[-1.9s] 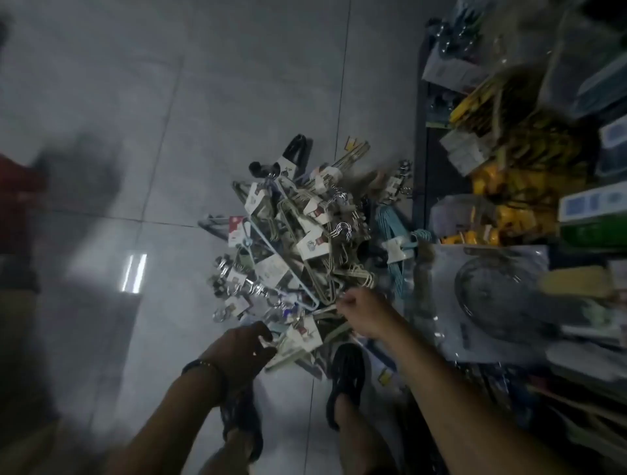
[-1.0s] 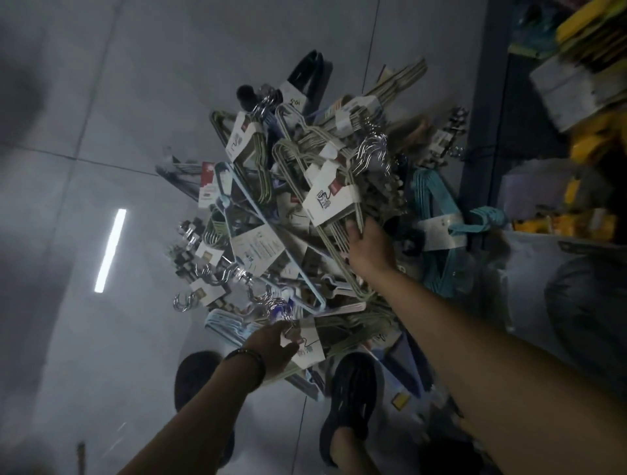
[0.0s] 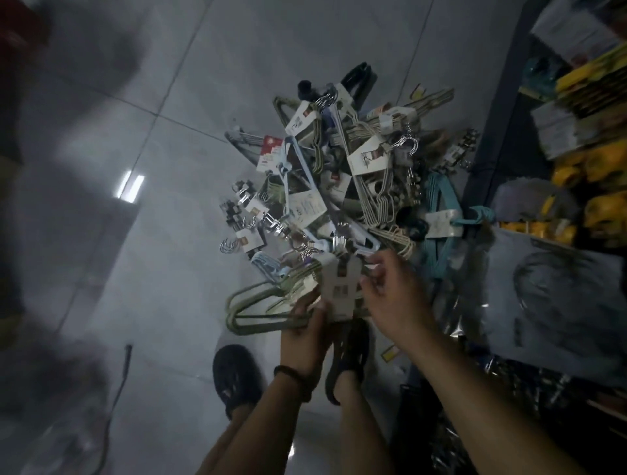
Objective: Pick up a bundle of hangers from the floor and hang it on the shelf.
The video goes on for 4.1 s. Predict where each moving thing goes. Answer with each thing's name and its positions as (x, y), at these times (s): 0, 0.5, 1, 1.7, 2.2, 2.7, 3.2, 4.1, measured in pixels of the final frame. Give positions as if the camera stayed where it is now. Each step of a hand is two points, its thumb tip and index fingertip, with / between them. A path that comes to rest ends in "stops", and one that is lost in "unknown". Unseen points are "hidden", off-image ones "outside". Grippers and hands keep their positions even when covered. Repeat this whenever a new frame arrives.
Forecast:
green hanger bundle with white label: (335, 290) (325, 300) (328, 293) (313, 303) (542, 418) hidden hidden hidden
green hanger bundle with white label: (300, 290) (300, 290) (304, 301) (298, 307) (375, 319) hidden hidden hidden
left hand: (324, 304)/(322, 291) (319, 315)/(329, 315) (330, 301)/(335, 303) (315, 311)/(314, 302) (410, 347)/(375, 281) unknown
right hand: (359, 276)/(365, 266) (338, 285)/(340, 274) (329, 283)/(343, 269) (320, 299)/(324, 287) (482, 291)/(444, 313) unknown

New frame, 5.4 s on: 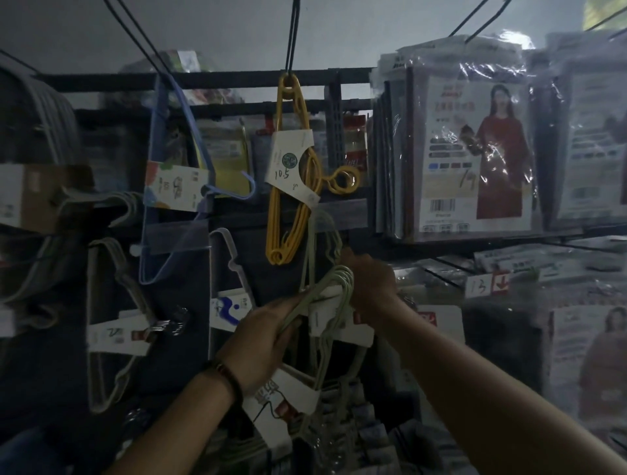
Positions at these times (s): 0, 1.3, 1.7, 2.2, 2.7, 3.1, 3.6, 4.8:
green hanger bundle with white label: (348, 323) (324, 301) stops
green hanger bundle with white label: (284, 394) (345, 361) (342, 348) (350, 361) (353, 362) (357, 366) (362, 363) (336, 311)
clear plastic price tag holder: (341, 214) (341, 214) (341, 214) (341, 214) (338, 211) (342, 211) (345, 210) (354, 211)
left hand: (299, 316)/(320, 291) (329, 309)/(328, 275) (333, 305)/(316, 254) (317, 240)/(303, 211) (325, 222)/(334, 199) (319, 233)/(331, 192) (326, 217)/(325, 212) (335, 219)/(330, 221)
right hand: (346, 268)/(347, 260) (360, 296)/(355, 264) (366, 296)/(360, 256) (368, 301)/(362, 264) (370, 304)/(364, 265) (377, 309)/(369, 274) (382, 306)/(374, 268) (368, 216)/(350, 227)

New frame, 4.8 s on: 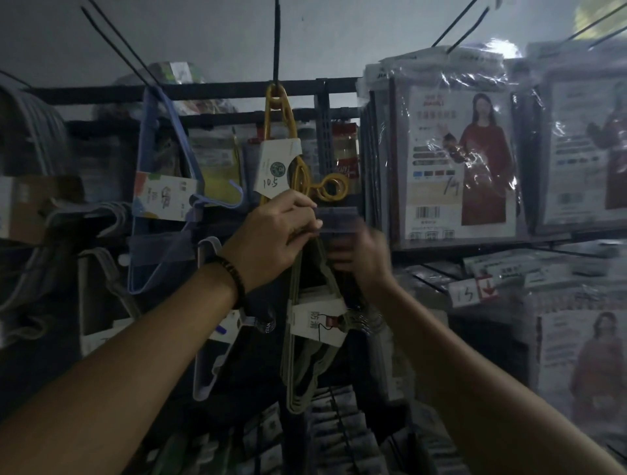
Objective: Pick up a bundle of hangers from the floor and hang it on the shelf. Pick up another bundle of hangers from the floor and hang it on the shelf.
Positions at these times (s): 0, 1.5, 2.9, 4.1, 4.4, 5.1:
left hand: (317, 228)/(312, 230) (313, 245)/(302, 209) unknown
right hand: (353, 224)/(336, 235) (346, 238)/(365, 210) unknown

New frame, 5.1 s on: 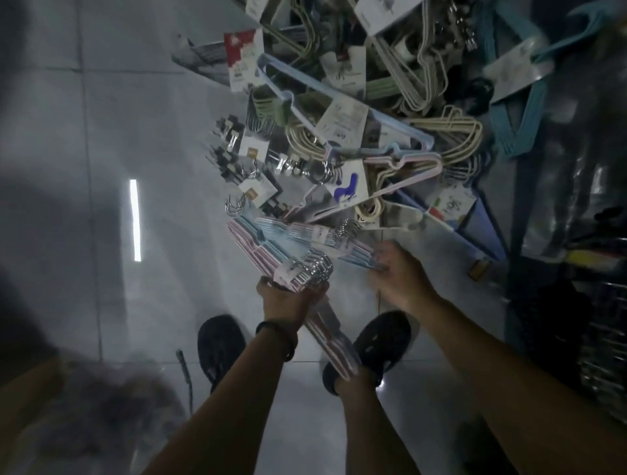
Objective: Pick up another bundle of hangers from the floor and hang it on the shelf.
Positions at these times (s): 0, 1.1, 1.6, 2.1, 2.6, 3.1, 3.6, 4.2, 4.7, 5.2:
pink and blue hanger bundle: (323, 240) (273, 290) (258, 296) (270, 285) (275, 295) (304, 327) hidden hidden hidden hidden
pink and blue hanger bundle: (297, 286) (259, 325) (256, 312) (267, 298) (270, 304) (284, 331) hidden hidden hidden hidden
left hand: (325, 287)/(282, 277) (234, 274)/(270, 284) (250, 344)/(251, 318) (256, 289)/(251, 292) (255, 293)/(258, 292) (269, 315)/(260, 311) unknown
right hand: (367, 271)/(370, 250) (304, 293)/(297, 282) (293, 300)/(291, 279) (306, 265)/(320, 255) (316, 281)/(303, 279) (378, 294)/(356, 271) unknown

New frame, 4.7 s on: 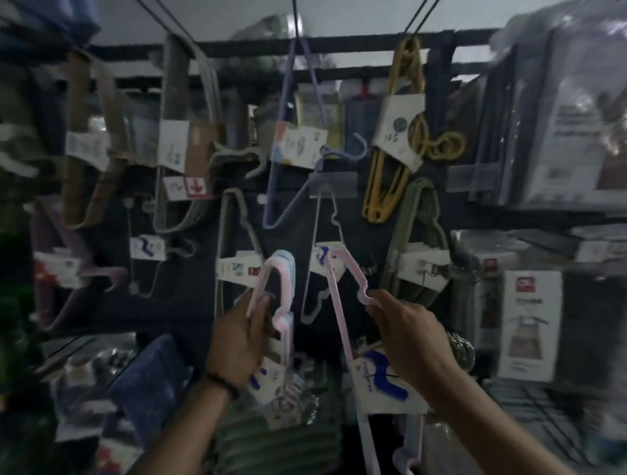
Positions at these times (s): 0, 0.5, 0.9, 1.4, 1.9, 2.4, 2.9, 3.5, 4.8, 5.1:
pink and blue hanger bundle: (380, 380) (341, 307) (339, 296) (340, 283) (326, 261) (320, 251) (320, 251) (320, 251) (320, 251) hidden
pink and blue hanger bundle: (269, 367) (272, 335) (276, 331) (277, 330) (278, 335) (312, 311) (328, 293) (334, 298) (331, 269) (331, 269)
left hand: (264, 298)/(274, 305) (300, 265)/(313, 254) (302, 262)/(313, 234) (299, 261)/(310, 260) (282, 262)/(292, 257) (305, 238)/(313, 250) (317, 267)/(306, 225) (322, 268)/(319, 222) (283, 326)/(284, 312) outside
right hand: (372, 304)/(366, 295) (345, 250)/(342, 242) (354, 247)/(350, 229) (346, 236)/(344, 239) (341, 230)/(338, 224) (319, 251)/(328, 254) (343, 253)/(345, 235) (349, 241)/(352, 236) (314, 297)/(319, 279) outside

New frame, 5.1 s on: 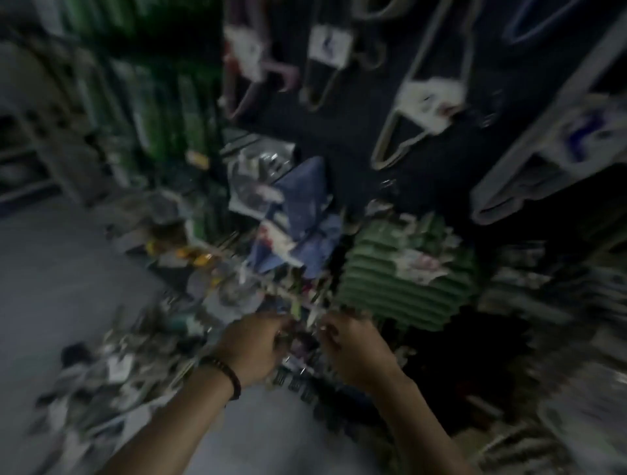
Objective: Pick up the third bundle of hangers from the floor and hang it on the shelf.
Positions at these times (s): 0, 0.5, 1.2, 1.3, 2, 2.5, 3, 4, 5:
light blue and pink hanger bundle: hidden (135, 423) (135, 423) (132, 424) (134, 434) (140, 446) (166, 453) (105, 450) (41, 282)
pink and blue hanger bundle: hidden (164, 446) (164, 446) (164, 446) (164, 446) (155, 453) (185, 459) (107, 464) (6, 298)
left hand: (292, 337)/(296, 330) (76, 470)/(83, 471) (122, 428)/(125, 436) (134, 443)/(137, 453) (129, 453)/(127, 458) (117, 446)/(124, 446) (156, 458)/(161, 455) (68, 466)/(62, 472) outside
right hand: (322, 330)/(328, 337) (145, 431)/(156, 430) (139, 399)/(140, 397) (141, 403)/(141, 401) (127, 427)/(126, 416) (142, 440)/(130, 438) (123, 452)/(134, 436) (61, 415)/(83, 405) (27, 209)/(39, 196)

